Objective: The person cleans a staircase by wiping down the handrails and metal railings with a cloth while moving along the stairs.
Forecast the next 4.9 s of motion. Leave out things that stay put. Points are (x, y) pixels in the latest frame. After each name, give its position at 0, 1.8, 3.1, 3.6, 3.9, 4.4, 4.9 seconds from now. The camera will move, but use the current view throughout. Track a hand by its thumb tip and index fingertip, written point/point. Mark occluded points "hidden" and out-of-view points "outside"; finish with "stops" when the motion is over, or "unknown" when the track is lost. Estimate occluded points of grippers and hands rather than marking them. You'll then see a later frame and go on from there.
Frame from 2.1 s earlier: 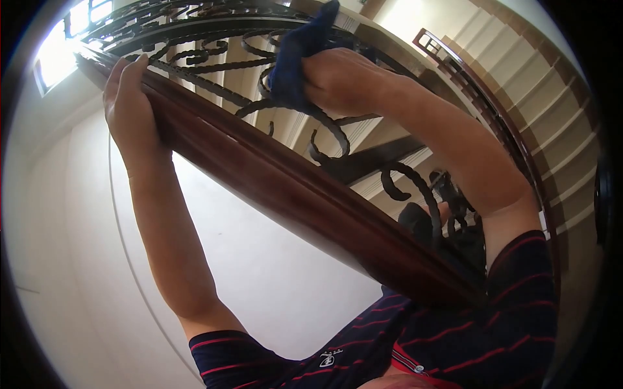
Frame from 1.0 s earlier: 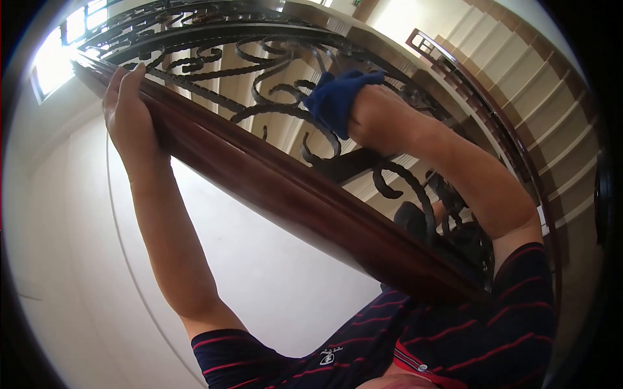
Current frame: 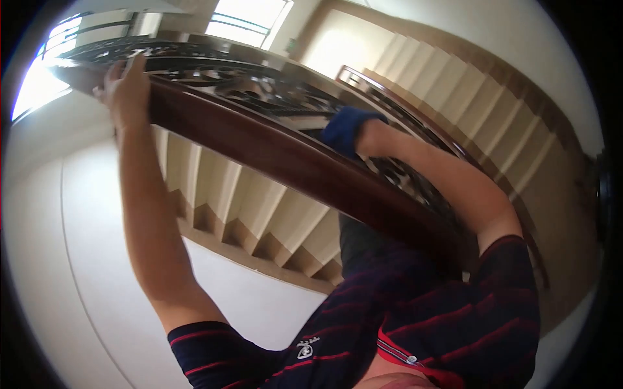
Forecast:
blue cleaning cloth: (347, 130) (429, 244) (431, 246) (431, 239) (464, 249) (466, 257) (476, 260)
left hand: (145, 57)/(122, 59) (147, 49)/(131, 54) (158, 54)/(144, 58) (154, 51)/(141, 54) (152, 47)/(142, 49) (162, 52)/(154, 48) (222, 71)/(211, 76)
right hand: (334, 139)/(332, 137) (408, 248)/(419, 244) (412, 247)/(422, 242) (413, 242)/(425, 236) (454, 243)/(458, 245) (461, 253)/(462, 255) (464, 256)/(469, 257)

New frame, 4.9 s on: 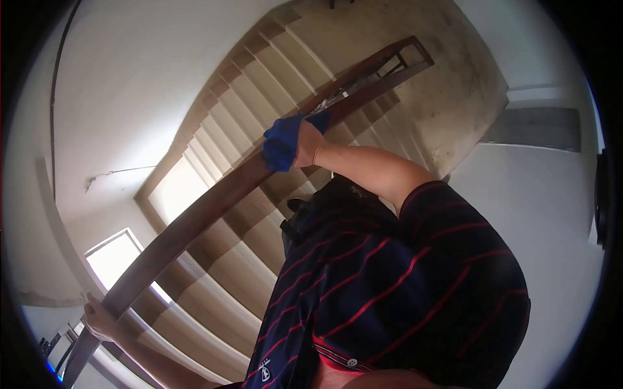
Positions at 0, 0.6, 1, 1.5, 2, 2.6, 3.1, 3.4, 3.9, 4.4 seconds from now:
blue cleaning cloth: (283, 142) (327, 134) (328, 136) (342, 129) (306, 152) (352, 114) stops
left hand: (90, 293)/(96, 303) (191, 225)/(181, 227) (271, 191)/(250, 186) (136, 249)/(136, 266) (143, 255)/(140, 265) (140, 255)/(136, 267) (135, 257)/(135, 270) stops
right hand: (274, 158)/(278, 150) (320, 148)/(317, 138) (322, 144)/(316, 136) (331, 134)/(328, 128) (303, 163)/(296, 152) (343, 117)/(341, 112) (343, 120)/(341, 115) (345, 120)/(345, 114) (346, 118)/(348, 114) (346, 119)/(350, 116)

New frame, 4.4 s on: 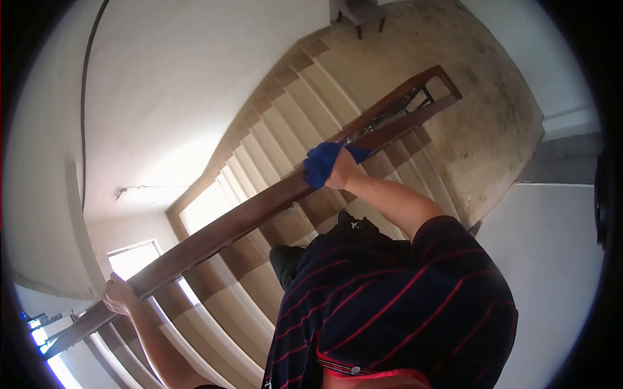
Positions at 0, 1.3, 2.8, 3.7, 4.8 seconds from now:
blue cleaning cloth: (323, 163) (332, 164) (350, 164) (339, 281) (334, 258)
left hand: (113, 274)/(115, 282) (111, 271)/(111, 275) (227, 242)/(203, 249) (338, 296)/(333, 291) (324, 252)/(314, 253)
right hand: (311, 173)/(317, 169) (322, 167)/(322, 161) (344, 174)/(341, 169) (339, 279)/(328, 279) (286, 234)/(262, 240)

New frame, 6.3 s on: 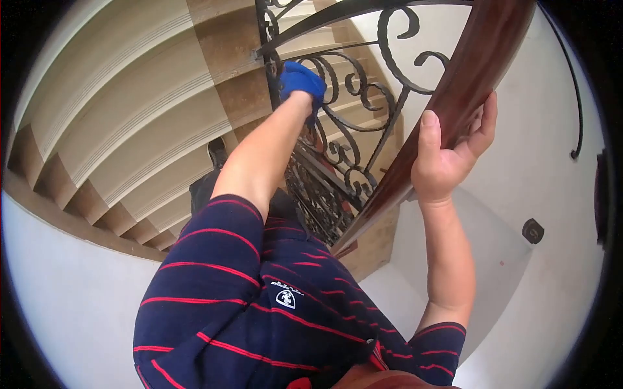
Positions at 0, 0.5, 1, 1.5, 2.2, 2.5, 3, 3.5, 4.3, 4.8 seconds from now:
blue cleaning cloth: (302, 84) (298, 101) (297, 91) (302, 82) (303, 90) (294, 90) (292, 93) (290, 92) (293, 94) (301, 84)
left hand: (306, 65)/(304, 74) (291, 77)/(305, 79) (305, 76)/(307, 75) (314, 79)/(307, 76) (313, 88)/(309, 91) (312, 78)/(312, 84) (290, 78)/(302, 79) (285, 76)/(304, 81) (299, 77)/(312, 83) (317, 79)/(314, 82)

